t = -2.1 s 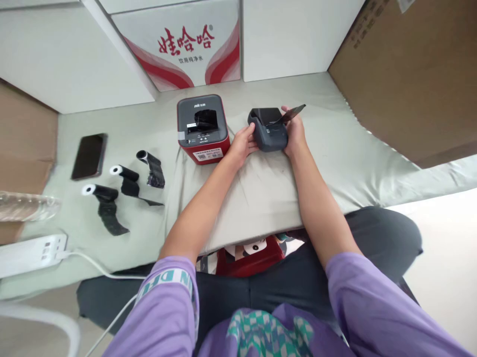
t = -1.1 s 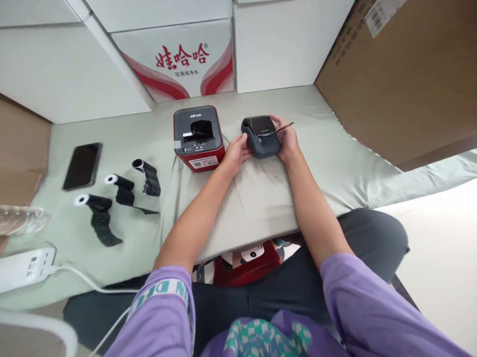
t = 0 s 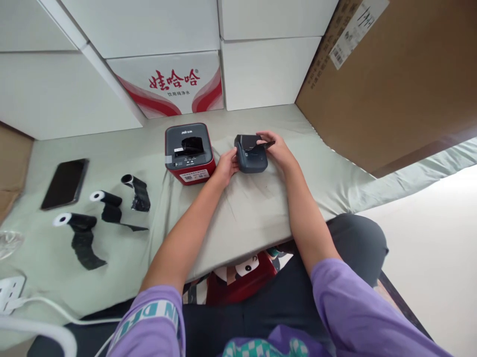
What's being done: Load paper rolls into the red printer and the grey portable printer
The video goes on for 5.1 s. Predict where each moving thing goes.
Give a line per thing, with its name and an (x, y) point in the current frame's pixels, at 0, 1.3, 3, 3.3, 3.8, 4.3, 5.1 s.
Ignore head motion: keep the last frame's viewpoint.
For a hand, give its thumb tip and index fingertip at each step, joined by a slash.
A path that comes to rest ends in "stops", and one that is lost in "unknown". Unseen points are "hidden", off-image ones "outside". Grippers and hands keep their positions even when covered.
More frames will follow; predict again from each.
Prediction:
right hand: (255, 141)/(255, 135) (241, 164)/(243, 147) (240, 166)/(243, 150) stops

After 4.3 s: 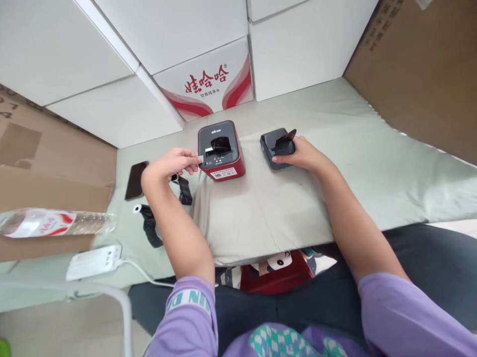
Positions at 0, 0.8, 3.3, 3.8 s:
black paper roll with white core: hidden (221, 145) hidden (140, 204)
left hand: (204, 163)/(199, 165) (200, 138)/(202, 137) unknown

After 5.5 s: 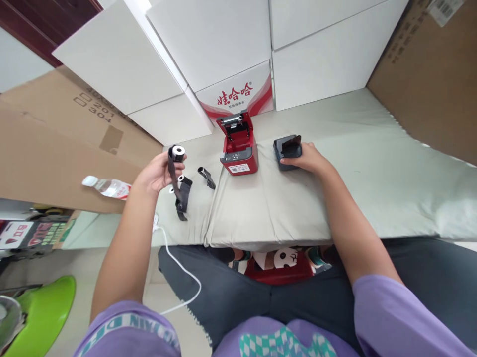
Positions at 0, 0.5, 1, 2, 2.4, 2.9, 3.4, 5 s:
black paper roll with white core: (176, 159) (176, 144) (223, 140) (221, 153) (224, 148) (237, 146) (237, 145) (241, 148)
left hand: (177, 152)/(187, 155) (181, 140)/(183, 136) (214, 143)/(209, 137) (222, 151)/(217, 150) (232, 143)/(228, 136) (235, 143)/(238, 142) (236, 141)/(236, 139) (238, 147)/(241, 139)

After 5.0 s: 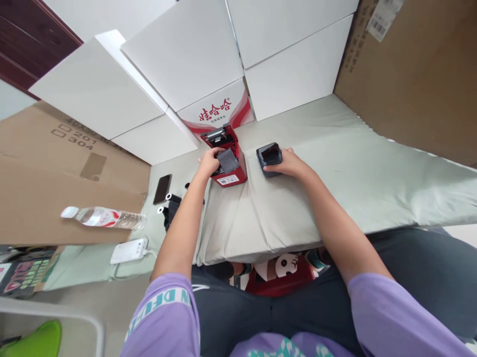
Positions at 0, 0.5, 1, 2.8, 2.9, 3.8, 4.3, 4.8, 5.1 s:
grey portable printer: (270, 159) (270, 159) hidden (264, 167) (266, 168) (262, 171) (264, 172) (266, 170) (267, 168)
left hand: (223, 159)/(225, 152) (213, 157)/(217, 152) (257, 165)/(256, 164) unknown

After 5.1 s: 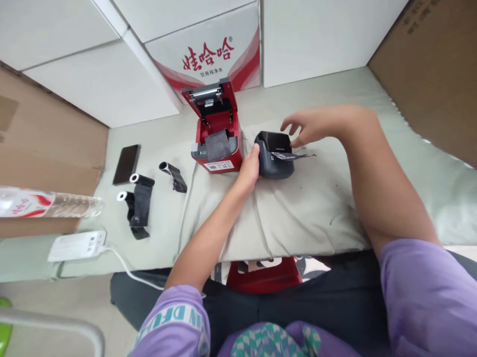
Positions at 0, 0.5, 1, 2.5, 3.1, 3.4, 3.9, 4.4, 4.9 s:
right hand: (289, 149)/(281, 134) (285, 154)/(280, 140) (286, 148)/(275, 135) (267, 122)/(269, 135) (270, 113)/(265, 133) (272, 115)/(264, 128) (273, 109)/(268, 127) (287, 121)/(279, 132) (288, 120)/(276, 129)

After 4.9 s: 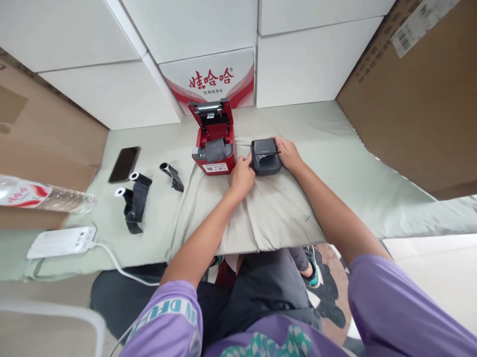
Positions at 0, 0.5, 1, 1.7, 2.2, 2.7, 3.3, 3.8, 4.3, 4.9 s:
right hand: (275, 135)/(266, 142) (275, 163)/(271, 136) (274, 164)/(271, 137) (274, 164)/(268, 137) (273, 164)/(268, 136) (272, 163)/(269, 135) (271, 158)/(267, 136) (271, 151)/(265, 138) (273, 147)/(262, 139) unknown

